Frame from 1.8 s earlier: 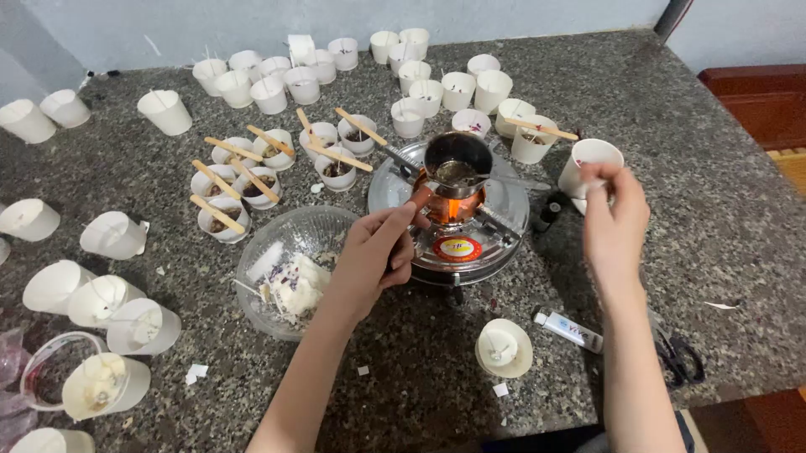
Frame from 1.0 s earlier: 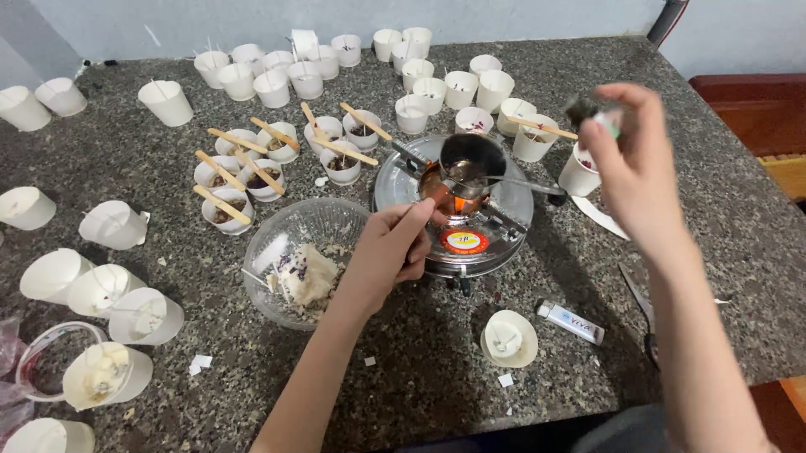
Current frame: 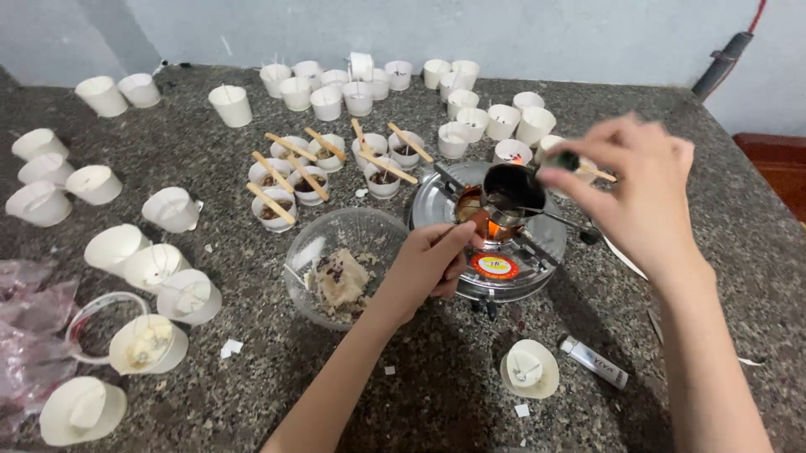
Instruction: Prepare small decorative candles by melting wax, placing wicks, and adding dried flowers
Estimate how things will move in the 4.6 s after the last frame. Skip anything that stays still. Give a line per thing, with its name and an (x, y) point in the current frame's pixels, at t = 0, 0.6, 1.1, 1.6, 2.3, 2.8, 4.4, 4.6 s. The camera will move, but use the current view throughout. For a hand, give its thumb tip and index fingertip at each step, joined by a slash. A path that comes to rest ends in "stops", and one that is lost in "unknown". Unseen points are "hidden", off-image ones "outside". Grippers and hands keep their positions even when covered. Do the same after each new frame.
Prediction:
small metal pot with wooden handle: (511, 195) (506, 188) (509, 193) (511, 201) (510, 198) (521, 192) (592, 291) (596, 296)
metal spoon: (547, 215) (547, 215) (547, 215) (555, 195) (554, 191) (655, 302) stops
small dark oil bottle: (560, 161) (608, 236) (589, 250) stops
left hand: (472, 223)/(481, 255) (466, 218)/(477, 246) (466, 219)/(484, 240) (475, 226)/(491, 251) (474, 226)/(489, 249) (486, 239)/(504, 264) unknown
right hand: (540, 177)/(549, 151) (579, 239)/(587, 226) (601, 240)/(616, 203) (593, 187)/(564, 195) (593, 179)/(566, 190) (629, 270)/(615, 262) (616, 362)/(617, 368) (644, 362)/(635, 364)

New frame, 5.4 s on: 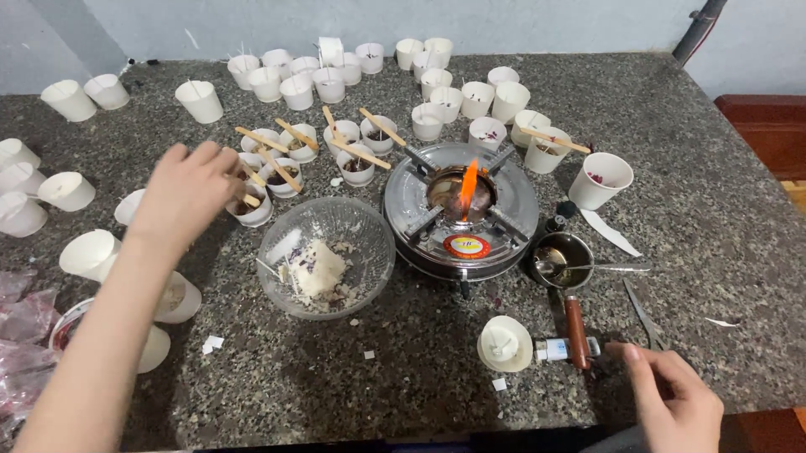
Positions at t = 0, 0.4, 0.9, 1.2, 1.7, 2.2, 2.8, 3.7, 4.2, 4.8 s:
small metal pot with wooden handle: (562, 264) (562, 264) (562, 264) (562, 264) (562, 264) (562, 264) (567, 268) (586, 309) (546, 311) (533, 307)
metal spoon: (597, 267) (597, 267) (597, 267) (597, 267) (597, 267) (597, 267) (597, 267) (622, 270) (586, 290) (530, 320)
wooden wick-holder stick: (246, 198) (464, 355) (524, 347) (527, 343) (528, 345) (525, 348) (519, 345) (534, 350) stops
left hand: (227, 208)/(237, 188) (431, 334)/(434, 348) (492, 358)/(497, 340) (495, 353)/(502, 333) (496, 353)/(501, 340) (494, 357)/(501, 341) (481, 355)/(484, 335) (666, 240)/(668, 224) (557, 279)/(561, 275) (513, 338)/(515, 329)
right hand: (631, 350)/(616, 349) (572, 391)/(563, 361) (559, 353)/(555, 337) (564, 344)/(557, 331) (566, 344)/(559, 332) (563, 347)/(556, 338) (583, 326)/(589, 328) (655, 362)/(635, 354) (616, 362)/(601, 346) (605, 368)/(592, 346)

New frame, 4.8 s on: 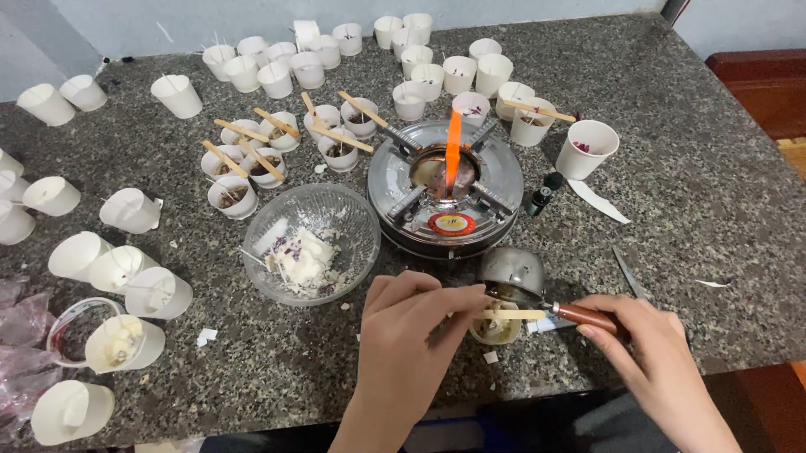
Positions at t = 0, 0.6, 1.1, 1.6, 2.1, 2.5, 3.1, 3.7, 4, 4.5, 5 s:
small metal pot with wooden handle: (514, 276) (522, 276) (522, 274) (524, 271) (533, 258) (530, 257) (532, 260) (538, 260) (569, 224) stops
metal spoon: (497, 284) (503, 297) (502, 296) (506, 294) (519, 271) (499, 269) (540, 240) stops
left hand: (483, 304)/(482, 294) (497, 318)/(495, 318) (498, 319)/(497, 317) (505, 322)/(500, 317) (491, 297)/(494, 296) (477, 291)/(473, 261) (426, 298)/(435, 277) (420, 295)/(431, 278) (421, 294)/(432, 276) (424, 294)/(434, 279) (438, 307)/(448, 297)
right hand: (584, 329)/(572, 309) (593, 328)/(582, 308) (597, 329)/(585, 307) (598, 324)/(584, 305) (601, 300)/(593, 336) (592, 296)/(585, 336) (577, 313)/(587, 279) (572, 302)/(574, 290) (587, 277)/(599, 269) (606, 172)/(611, 184) (584, 145)/(581, 156)

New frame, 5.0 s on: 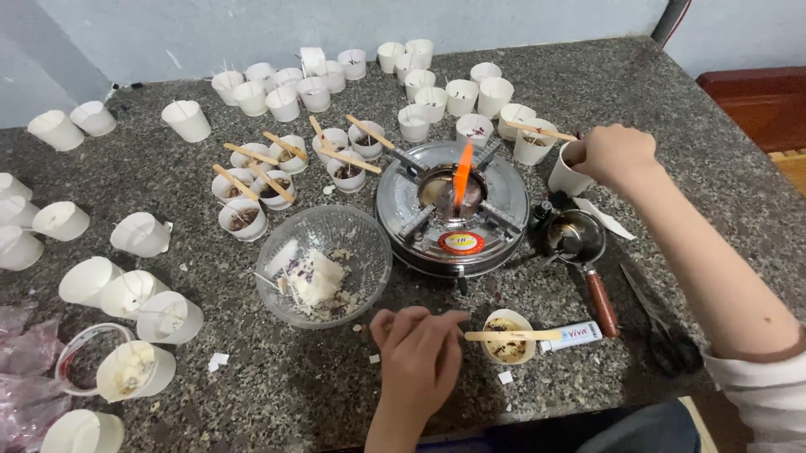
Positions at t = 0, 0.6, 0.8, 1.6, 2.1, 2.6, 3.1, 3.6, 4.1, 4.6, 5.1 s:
black-handled scissors: (660, 327) (660, 327) (660, 327) (660, 327) (660, 331) (681, 361) (550, 439) (533, 409) (531, 405) stops
dried purple flower petal: hidden (583, 160) (589, 153) (543, 381) (497, 366) (490, 358) (505, 365) (509, 370) (509, 364) stops
left hand: (454, 328)/(464, 317) (458, 327)/(467, 317) (458, 327)/(466, 317) (534, 397)/(541, 381) (497, 378)/(494, 358) (487, 363)/(486, 355) (498, 364)/(498, 364) stops
right hand: (587, 164)/(584, 175) (591, 156)/(598, 151) (588, 154)/(600, 150) (545, 388)/(549, 378) (672, 365)/(688, 356) (693, 364)/(686, 355) outside/(567, 452) (516, 439)/(558, 451) stops

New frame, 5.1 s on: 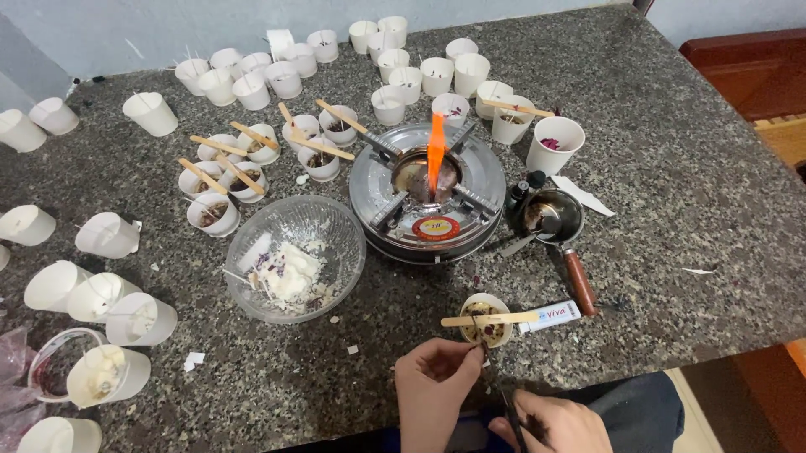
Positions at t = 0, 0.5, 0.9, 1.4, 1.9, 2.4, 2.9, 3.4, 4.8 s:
black-handled scissors: (504, 390) (504, 391) (504, 391) (506, 387) (505, 389) (503, 389) (504, 390) (531, 376) (659, 274)
left hand: (479, 347)/(480, 354) (480, 346)/(483, 344) (473, 343)/(478, 336) (476, 343)/(480, 340) (478, 345)/(480, 348) (476, 344)/(482, 348) (478, 345)/(483, 348) (479, 342)/(477, 341) (505, 351)/(466, 289)
right hand: (494, 421)/(536, 427) (492, 420)/(535, 426) (492, 422)/(535, 426) (496, 415)/(540, 425) (493, 416)/(536, 425) (492, 416)/(538, 426) (495, 426)/(538, 429) (523, 404)/(534, 440) (575, 325)/(578, 303)

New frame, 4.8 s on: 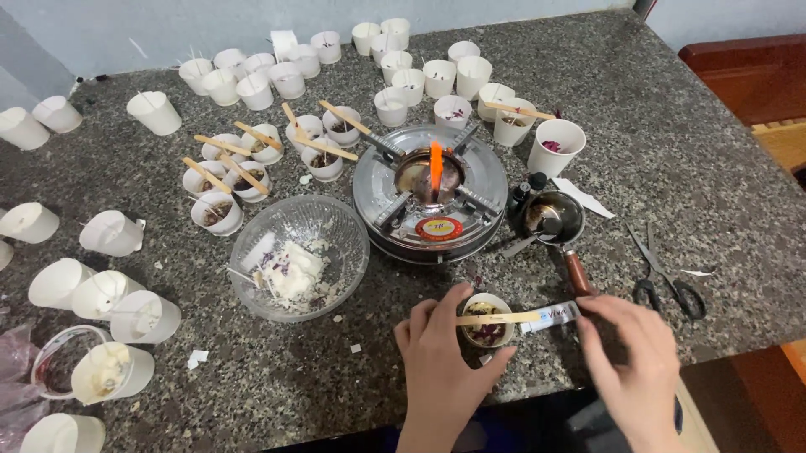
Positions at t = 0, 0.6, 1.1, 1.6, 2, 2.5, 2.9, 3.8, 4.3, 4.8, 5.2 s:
wooden wick-holder stick: (494, 318) (469, 323) (165, 150) (151, 151) (153, 165) stops
short white paper cup with wick: (486, 322) (461, 328) (172, 162) (151, 168) (156, 175) stops
empty white paper cup: (58, 284) (58, 284) (58, 284) (58, 284) (58, 284) (58, 284) (70, 258) (250, 257) (455, 336) (444, 339) (446, 340)
left hand: (509, 350)/(470, 289) (482, 354)/(435, 284) (193, 185)/(113, 129) (165, 161)/(102, 157) (179, 174)/(101, 156) (147, 263)/(121, 263) (125, 271)/(128, 255) (265, 309)/(257, 318) (458, 384)/(458, 360) (472, 361)/(416, 295) (468, 363)/(419, 298)
right hand: (578, 324)/(581, 302) (602, 319)/(614, 306) (604, 318)/(618, 307) (597, 312)/(612, 304) (596, 314)/(615, 309) (592, 313)/(612, 308) (590, 315)/(615, 306) (590, 315)/(610, 305) (549, 324)/(545, 315) (479, 339)/(477, 347) (457, 329)/(461, 330)

